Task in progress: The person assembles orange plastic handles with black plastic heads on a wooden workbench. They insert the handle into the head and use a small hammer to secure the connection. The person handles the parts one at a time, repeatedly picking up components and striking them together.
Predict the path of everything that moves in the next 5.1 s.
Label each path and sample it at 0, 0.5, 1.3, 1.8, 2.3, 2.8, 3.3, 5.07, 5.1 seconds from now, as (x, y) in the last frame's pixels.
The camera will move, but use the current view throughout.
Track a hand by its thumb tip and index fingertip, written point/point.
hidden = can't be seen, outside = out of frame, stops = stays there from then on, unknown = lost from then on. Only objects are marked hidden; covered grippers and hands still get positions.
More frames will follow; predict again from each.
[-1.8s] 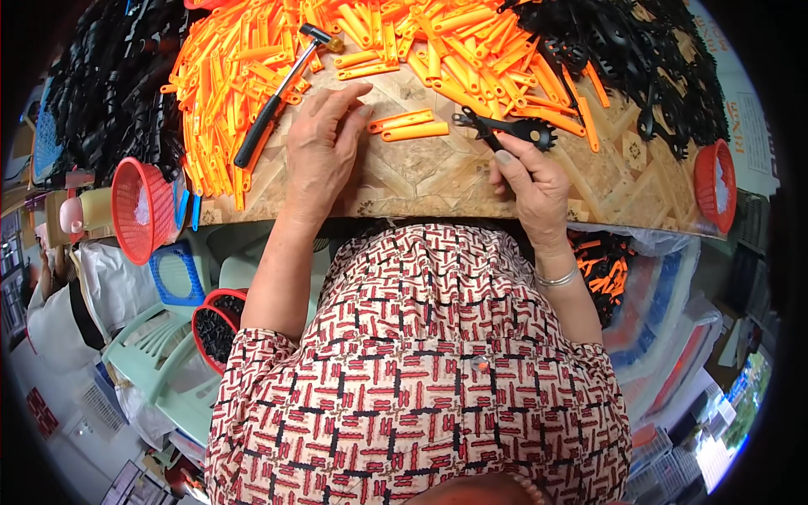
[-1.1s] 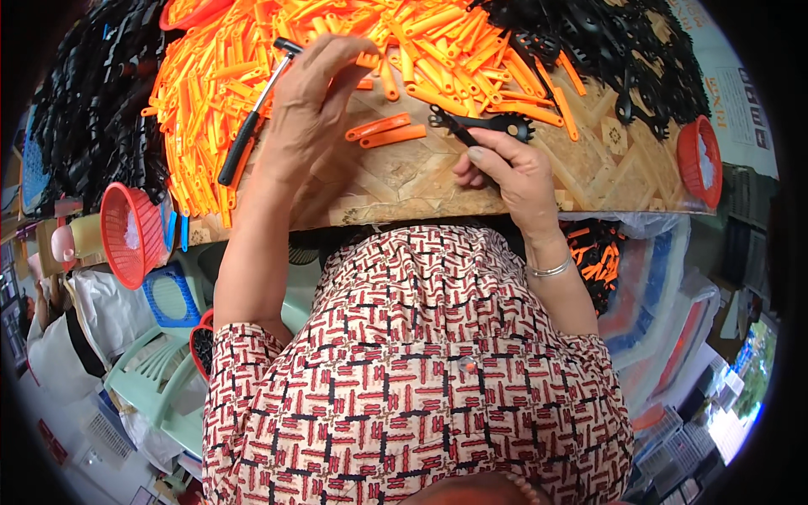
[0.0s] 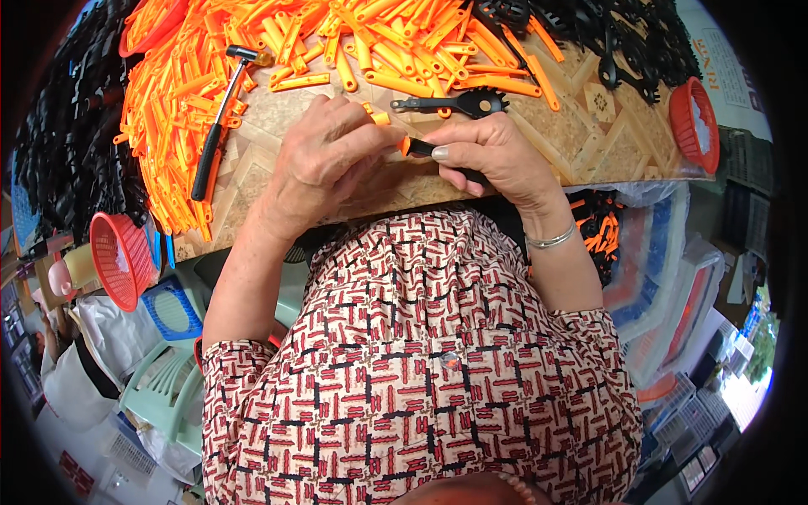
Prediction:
black pasta server head: (442, 157) (435, 177) (603, 116) (607, 134) stops
black pasta server head: (462, 104) (462, 104) (462, 104) (462, 104) (445, 101) (425, 134) (435, 160) hidden hidden
orange plastic handle: (396, 145) (400, 172) (581, 69) (575, 61) stops
orange plastic handle: (300, 82) (300, 82) (300, 82) (300, 82) (355, 133) (377, 140) (400, 160) hidden hidden
orange plastic handle: (364, 109) (364, 109) (278, 116) (288, 107) (299, 97) (312, 86) (312, 86) hidden hidden
orange plastic handle: (377, 120) (377, 120) (287, 122) (291, 116) (295, 109) (301, 100) (301, 100) hidden hidden
left hand: (379, 152)/(395, 130) (383, 180)/(395, 165) (276, 131)/(275, 112) (308, 73)/(317, 55) (356, 109)/(373, 82) (367, 138)/(380, 117) (385, 160)/(400, 139) (319, 82)/(311, 70) (319, 84)/(312, 71)
right hand: (439, 149)/(417, 144) (441, 182)/(420, 170) (596, 119)/(606, 105) (512, 102)/(513, 76) (457, 109)/(460, 86) (436, 140)/(428, 136) (432, 155)/(422, 163) outside outside

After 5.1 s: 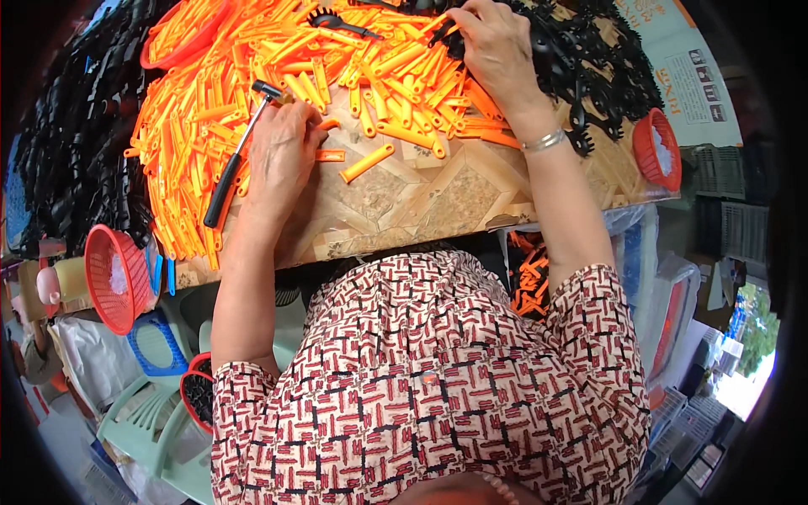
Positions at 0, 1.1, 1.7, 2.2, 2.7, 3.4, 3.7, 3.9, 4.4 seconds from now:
black pasta server head: hidden outside (411, 164) (410, 181) (415, 195) (574, 119) (582, 147) stops
black pasta server head: (336, 21) (336, 21) (336, 21) hidden hidden (346, 31) (340, 46) (343, 47) hidden
orange plastic handle: (323, 125) (294, 114) (361, 149) (370, 168) (384, 185) (541, 102) stops
left hand: (317, 132)/(312, 119) (305, 114)/(300, 102) (350, 155)/(358, 139) (353, 172)/(360, 159) (365, 191)/(370, 179) (337, 50)/(345, 22) (336, 32)/(337, 28) (331, 46)/(342, 33) (349, 48)/(351, 32)
right hand: (469, 26)/(455, 16) (447, 1)/outside (388, 142)/(383, 164) (387, 167)/(383, 186) (401, 196)/(404, 203) (570, 117)/(578, 109) (495, 111)/(499, 101) (437, 126)/(438, 114) (439, 128)/(441, 106)

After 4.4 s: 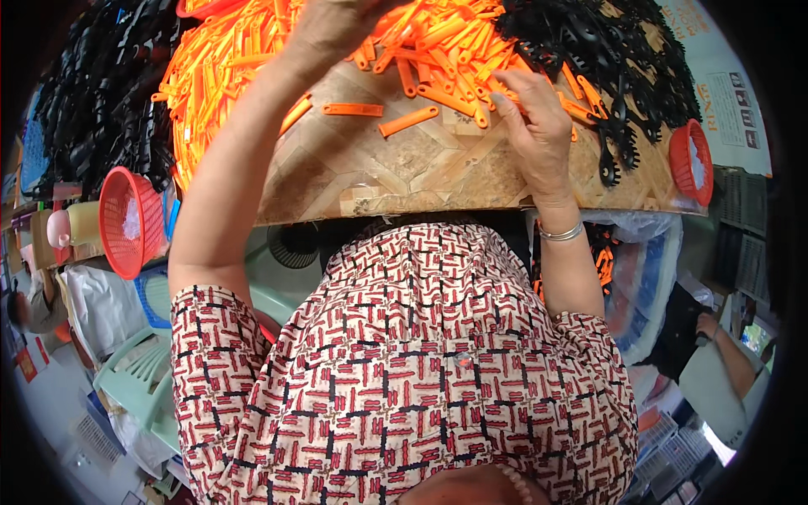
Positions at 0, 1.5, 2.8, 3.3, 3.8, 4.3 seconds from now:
black pasta server head: hidden (516, 132) (522, 130) (486, 129) (478, 146) (471, 143)
orange plastic handle: hidden hidden (298, 0) (403, 99) (438, 131) (438, 134)
left hand: (405, 7)/outside (368, 33)/(362, 6) outside (401, 106)/(412, 85) (424, 140)/(443, 120) (433, 139)/(429, 129)
right hand: (492, 99)/(496, 77) (505, 112)/(499, 103) (509, 116)/(498, 112) (467, 139)/(464, 119) (456, 153)/(460, 133) (464, 151)/(467, 135)

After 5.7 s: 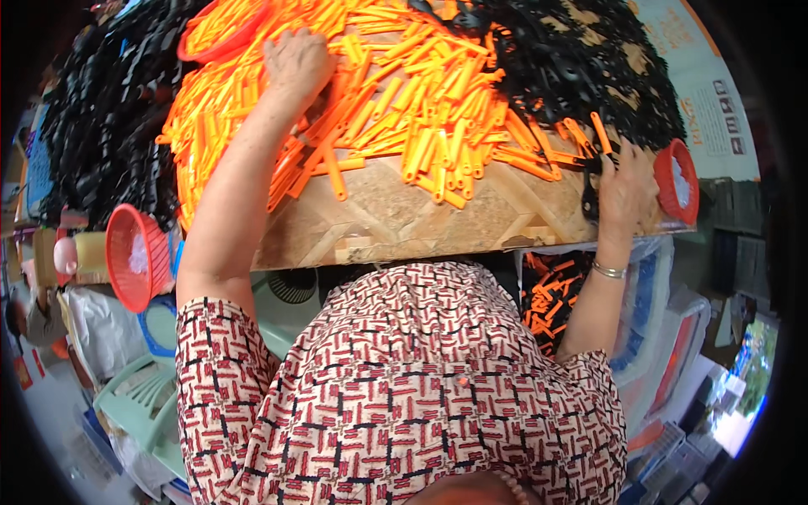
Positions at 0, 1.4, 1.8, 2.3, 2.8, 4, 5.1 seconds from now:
black pasta server head: hidden (484, 61) (480, 88) (470, 100) (463, 102) (614, 139) hidden
orange plastic handle: hidden (420, 107) (416, 120) (413, 125) (410, 127) (588, 98) (601, 112)
left hand: (334, 53)/(314, 53) (422, 113)/(415, 105) (416, 127)/(409, 110) (411, 132)/(409, 118) (405, 136)/(405, 122) (319, 72)/(296, 70) (309, 50)/(298, 37)
right hand: (608, 157)/(625, 140) (479, 67)/(477, 64) (470, 94)/(469, 85) (460, 104)/(457, 99) (447, 106)/(450, 99) (627, 149)/(606, 129) (637, 163)/(608, 137)

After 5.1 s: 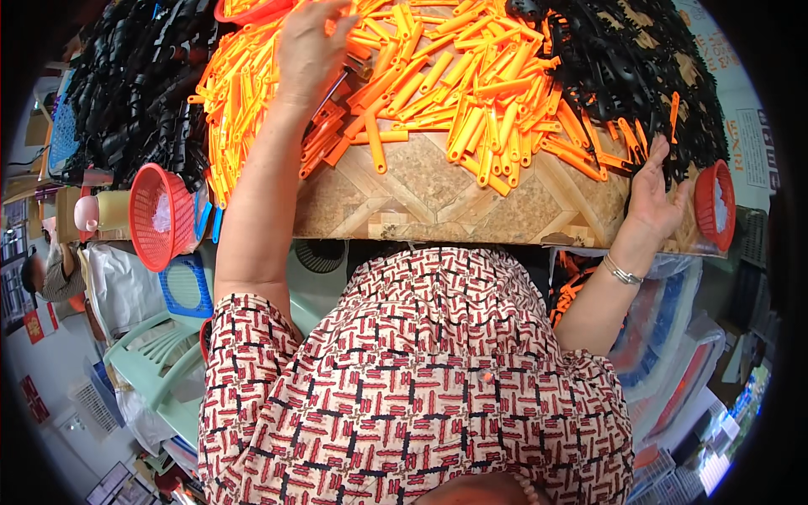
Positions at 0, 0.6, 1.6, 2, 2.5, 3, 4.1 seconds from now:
black pasta server head: hidden hidden outside (523, 47) (501, 131) (499, 146) (507, 190)
orange plastic handle: (343, 15) (366, 34) (403, 105) (436, 83) (462, 104) (476, 136) (482, 182)
left hand: (358, 15)/(346, 1) (354, 8)/outside (417, 117)/(415, 90) (443, 88)/(446, 75) (460, 125)/(471, 111) (466, 138)/(474, 124) (475, 188)/(482, 167)
right hand: (684, 179)/(658, 146) (678, 176)/(657, 143) outside (529, 50)/(525, 47) (498, 124)/(493, 129) (493, 144)/(492, 141) (503, 191)/(507, 186)

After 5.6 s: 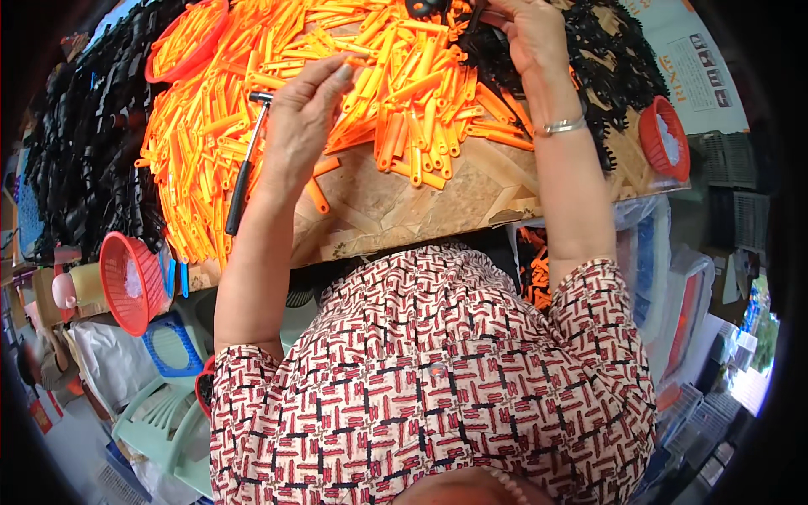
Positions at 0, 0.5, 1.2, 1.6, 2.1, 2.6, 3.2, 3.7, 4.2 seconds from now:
black pasta server head: (478, 13) (469, 49) (464, 77) (458, 87) (548, 101) (558, 128) (554, 135) hidden hidden
black pasta server head: hidden hidden hidden hidden hidden hidden hidden (474, 41) (493, 47)
orange plastic handle: (347, 66) (400, 90) (406, 100) (404, 117) (463, 105) (563, 85) hidden hidden hidden
left hand: (348, 73)/(358, 62) (406, 92)/(395, 82) (403, 107)/(397, 102) (407, 119)/(398, 115) (397, 107)/(392, 83) (273, 65)/(290, 61) (290, 61)/(299, 43) (303, 81)/(301, 76) (314, 87)/(300, 84)
right hand: outside (472, 46)/(464, 34) (461, 78)/(458, 65) (456, 90)/(448, 75) (565, 107)/(554, 81) (571, 133)/(557, 98) (557, 100)/(552, 84) (470, 38)/(482, 34) (519, 39)/(513, 59)

